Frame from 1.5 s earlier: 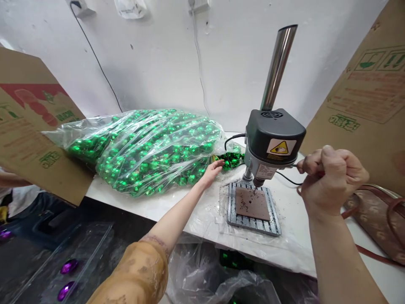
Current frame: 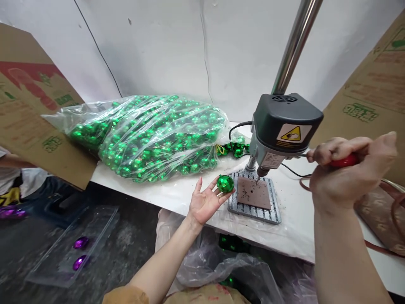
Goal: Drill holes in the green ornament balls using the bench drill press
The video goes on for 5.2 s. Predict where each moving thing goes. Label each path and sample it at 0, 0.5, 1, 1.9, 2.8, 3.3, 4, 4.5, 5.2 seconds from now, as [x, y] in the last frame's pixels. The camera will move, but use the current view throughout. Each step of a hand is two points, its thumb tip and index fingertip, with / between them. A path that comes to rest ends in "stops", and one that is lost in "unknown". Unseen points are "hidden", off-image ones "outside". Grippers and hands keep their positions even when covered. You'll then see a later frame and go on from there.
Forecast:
drill press lever with red handle: [335, 160] [337, 159] [338, 159] [339, 161] [339, 162] [338, 160] [333, 160] [331, 149] [332, 148]
green ornament ball: [225, 184] [221, 189] [221, 192] [218, 194] [227, 192] [239, 182] [250, 181] [253, 183] [256, 186]
left hand: [203, 176]/[221, 176] [213, 182]/[218, 179] [201, 177]/[221, 176] [213, 186]/[222, 181] [223, 183]/[226, 182] [241, 179]/[236, 172] [253, 185]/[247, 175] [258, 188]/[251, 176] [262, 194]/[255, 180]
right hand: [402, 132]/[342, 160] [392, 132]/[341, 160] [388, 132]/[341, 159] [389, 133]/[342, 159] [388, 135]/[341, 161] [391, 132]/[340, 161] [383, 130]/[338, 162] [383, 107]/[339, 144] [375, 108]/[341, 146]

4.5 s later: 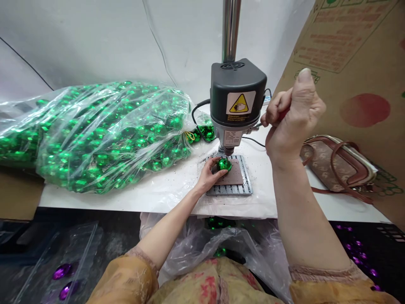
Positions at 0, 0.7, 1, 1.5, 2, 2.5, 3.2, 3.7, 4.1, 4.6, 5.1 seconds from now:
drill press lever with red handle: [277, 118] [277, 117] [272, 128] [270, 139] [268, 142] [267, 142] [276, 111] stops
green ornament ball: [224, 165] [227, 168] [227, 168] [227, 168] [227, 168] [226, 168] [216, 227] hidden hidden hidden hidden
green ornament ball: hidden hidden hidden hidden hidden hidden hidden hidden hidden [197, 144] [206, 160]
left hand: [228, 170]/[222, 159] [233, 174]/[226, 162] [232, 174]/[227, 162] [232, 174]/[227, 162] [232, 174]/[226, 162] [232, 175]/[226, 162] [217, 238]/[220, 228] [200, 168]/[203, 170] unknown
right hand: [314, 63]/[283, 112] [307, 66]/[285, 113] [296, 96]/[286, 135] [286, 123]/[283, 152] [275, 136]/[280, 158] [275, 136]/[279, 159] [286, 74]/[286, 108] [287, 77]/[282, 110] stops

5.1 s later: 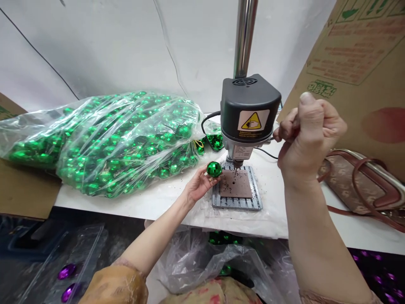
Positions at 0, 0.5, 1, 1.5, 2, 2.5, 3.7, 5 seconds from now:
drill press lever with red handle: [290, 129] [291, 128] [292, 128] [292, 128] [287, 151] [284, 156] [291, 128] [289, 129]
green ornament ball: [214, 170] [227, 176] [231, 177] [234, 178] [234, 179] [234, 179] [225, 225] hidden
left hand: [210, 166]/[214, 165] [231, 181]/[226, 168] [236, 183]/[231, 169] [241, 185]/[234, 170] [241, 185]/[235, 171] [241, 185]/[235, 171] [232, 239]/[228, 221] [211, 144]/[212, 145]
right hand: [304, 95]/[301, 128] [307, 90]/[301, 127] [308, 91]/[300, 126] [306, 92]/[302, 127] [299, 134]/[299, 163] [291, 150]/[296, 174] [300, 93]/[304, 126] [304, 97]/[302, 131]

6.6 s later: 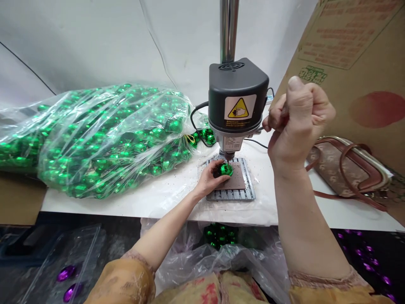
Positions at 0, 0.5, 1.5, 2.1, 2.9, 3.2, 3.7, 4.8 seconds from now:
drill press lever with red handle: [280, 117] [278, 117] [273, 143] [272, 144] [277, 120] [276, 121] [279, 122] [279, 123]
green ornament ball: hidden hidden hidden hidden [191, 140] [193, 141] [200, 158] [224, 167]
left hand: [231, 176]/[225, 161] [234, 179]/[228, 163] [233, 179]/[227, 164] [234, 178]/[227, 164] [203, 179]/[209, 175] [196, 147]/[200, 144] [201, 156]/[199, 149] [227, 171]/[224, 158]
right hand: [296, 72]/[292, 116] [292, 76]/[293, 114] [283, 134]/[288, 158] [281, 137]/[285, 162] [293, 86]/[290, 123] stops

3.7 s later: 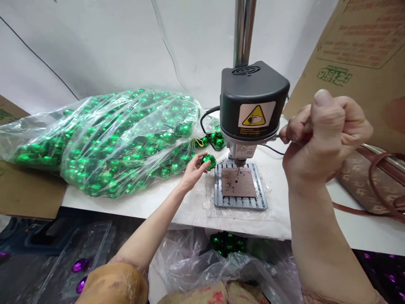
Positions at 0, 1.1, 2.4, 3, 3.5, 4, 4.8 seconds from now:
drill press lever with red handle: [300, 130] [301, 131] [293, 149] [290, 155] [288, 156] [299, 137] [296, 136]
green ornament ball: [209, 162] [234, 173] [238, 178] [238, 178] [238, 178] [232, 241] hidden
left hand: [210, 161]/[208, 153] [237, 177]/[233, 163] [243, 186]/[237, 169] [243, 185]/[237, 169] [243, 185]/[237, 169] [241, 249]/[233, 224] unknown
right hand: [322, 94]/[312, 132] [322, 94]/[312, 134] [310, 137]/[312, 166] [299, 153]/[308, 175] [298, 154]/[303, 178] [310, 108]/[308, 145] [317, 110]/[311, 146]

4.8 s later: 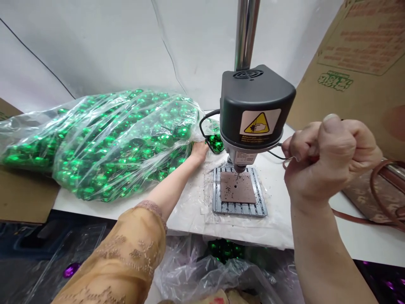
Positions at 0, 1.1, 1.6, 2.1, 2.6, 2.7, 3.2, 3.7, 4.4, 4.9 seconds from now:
drill press lever with red handle: [302, 146] [309, 151] [307, 138] [309, 134] [304, 153] [305, 158] [296, 164] [291, 168] [306, 142] [304, 140]
green ornament ball: hidden [235, 180] [235, 180] [241, 185] [241, 186] [241, 187] [241, 186] [240, 186] hidden hidden
right hand: [327, 119]/[318, 156] [329, 120]/[315, 157] [333, 96]/[317, 141] [340, 85]/[318, 132] [324, 127]/[316, 164] [322, 137]/[317, 171] [309, 157]/[311, 184] [299, 170]/[304, 191] [324, 106]/[321, 145] [325, 109]/[320, 148]

